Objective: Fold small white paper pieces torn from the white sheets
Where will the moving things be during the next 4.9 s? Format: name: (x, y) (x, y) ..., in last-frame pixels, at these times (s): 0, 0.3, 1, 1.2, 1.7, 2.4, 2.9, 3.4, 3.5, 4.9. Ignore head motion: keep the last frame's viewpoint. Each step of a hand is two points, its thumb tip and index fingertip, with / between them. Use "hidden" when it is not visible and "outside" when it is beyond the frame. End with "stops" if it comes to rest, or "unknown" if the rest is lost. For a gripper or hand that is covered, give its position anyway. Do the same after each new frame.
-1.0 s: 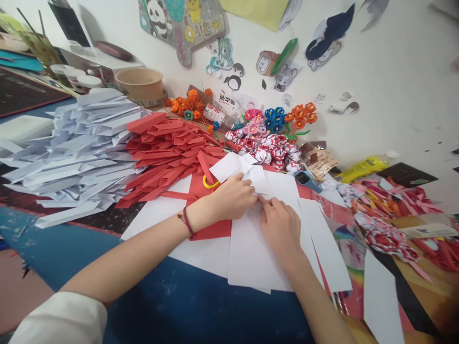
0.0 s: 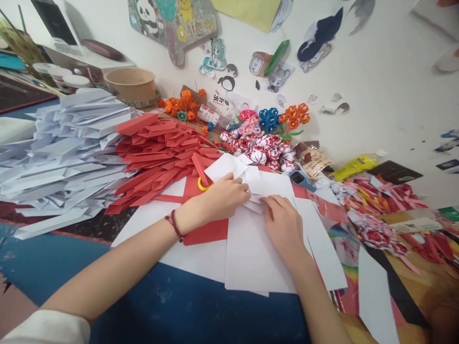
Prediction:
left hand: (237, 197)/(241, 202) (245, 193)/(243, 196) (250, 200)/(250, 204) (244, 198)/(247, 203) (241, 197)/(245, 201) (251, 193)/(253, 197) (256, 197)/(257, 201) (258, 198)/(259, 202) (259, 198)/(260, 203) (262, 197)/(263, 201)
right hand: (271, 207)/(260, 199) (268, 207)/(260, 199) (260, 207)/(256, 210) (261, 206)/(257, 209) (262, 208)/(258, 210) (267, 202)/(264, 207) (263, 205)/(262, 212) (267, 203)/(263, 204) (268, 203)/(263, 204) (273, 201)/(266, 207)

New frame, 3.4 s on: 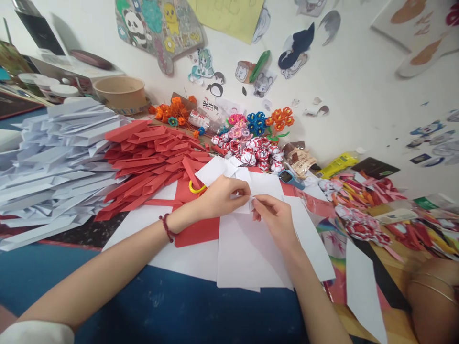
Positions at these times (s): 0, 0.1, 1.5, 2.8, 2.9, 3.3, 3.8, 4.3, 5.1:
small white paper piece: (247, 204) (247, 204) (248, 204) (246, 213) (246, 213) (245, 214) (245, 213) (244, 209) (246, 197)
left hand: (246, 197)/(247, 201) (246, 197)/(248, 202) (249, 195)/(250, 199) (244, 205)/(246, 209) (244, 206)/(245, 209) (243, 206)/(245, 210) (243, 205)/(245, 209) (241, 202)/(243, 206) (235, 199)/(238, 195)
right hand: (255, 201)/(251, 202) (255, 201)/(251, 203) (259, 199)/(254, 205) (251, 209)/(250, 213) (251, 211)/(250, 213) (252, 212)/(251, 214) (251, 211)/(250, 215) (253, 209)/(251, 212) (267, 200)/(263, 201)

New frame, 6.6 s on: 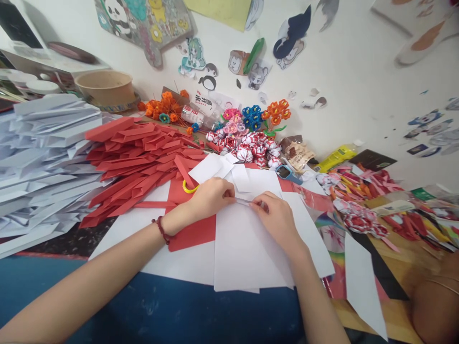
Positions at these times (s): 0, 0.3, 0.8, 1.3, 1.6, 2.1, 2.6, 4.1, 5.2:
left hand: (234, 200)/(232, 200) (231, 198)/(233, 201) (232, 196)/(230, 200) (233, 197)/(229, 200) (231, 201)/(231, 202) (232, 196)/(228, 200) (230, 197)/(228, 201) (232, 200)/(245, 206) (239, 191)/(235, 193)
right hand: (254, 204)/(254, 207) (254, 204)/(254, 208) (252, 203)/(254, 207) (252, 206)/(253, 207) (253, 208)/(254, 207) (253, 206)/(254, 208) (254, 203)/(254, 208) (255, 204)/(257, 207) (255, 204)/(256, 197)

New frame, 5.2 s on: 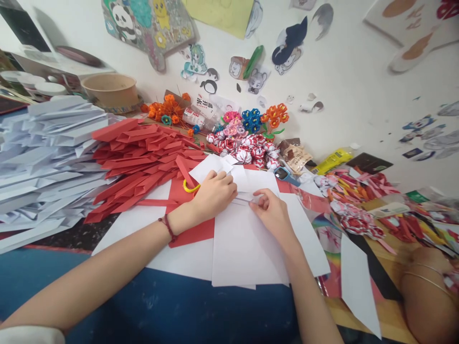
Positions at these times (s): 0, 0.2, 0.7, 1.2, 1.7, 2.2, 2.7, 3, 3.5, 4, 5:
small white paper piece: (245, 198) (245, 198) (244, 197) (244, 198) (243, 200) (243, 196) (247, 196) (248, 196) (243, 174) (30, 90) hidden
left hand: (238, 190)/(234, 193) (237, 194)/(234, 194) (241, 197)/(236, 200) (235, 197)/(232, 199) (234, 202)/(230, 205) (237, 200)/(233, 203) (241, 197)/(233, 198) (244, 201)/(231, 198) (227, 184)/(221, 188) (12, 94)/(28, 117) (212, 176)/(207, 171)
right hand: (253, 204)/(254, 197) (251, 204)/(252, 193) (249, 200)/(244, 204) (255, 202)/(249, 205) (256, 208)/(246, 208) (248, 203)/(243, 207) (263, 200)/(253, 201) (267, 203)/(255, 201) (266, 195)/(258, 198) (254, 197)/(249, 198) (253, 192)/(247, 194)

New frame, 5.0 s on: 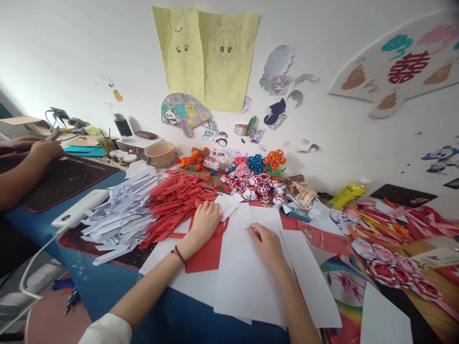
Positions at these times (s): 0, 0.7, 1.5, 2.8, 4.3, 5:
right hand: (253, 230)/(250, 231) (245, 224)/(240, 222) (240, 217)/(234, 215) (237, 222)/(231, 221) stops

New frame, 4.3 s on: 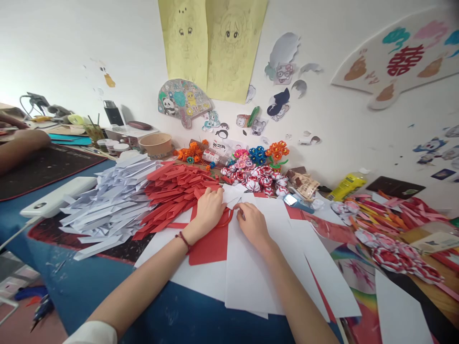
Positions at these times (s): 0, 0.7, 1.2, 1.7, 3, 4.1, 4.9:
small white paper piece: (231, 194) (232, 196) (231, 198) (236, 199) (236, 194) (244, 198) (239, 203)
left hand: (225, 202)/(222, 194) (227, 205)/(223, 197) (224, 197)/(224, 199) (227, 194)/(230, 198) (228, 191)/(230, 190) (235, 207)/(248, 197) (240, 198)/(241, 200)
right hand: (242, 212)/(234, 209) (241, 212)/(234, 209) (242, 212)/(235, 209) (249, 196)/(247, 206) (251, 194)/(249, 194) (246, 197)/(242, 209) (249, 196)/(246, 207)

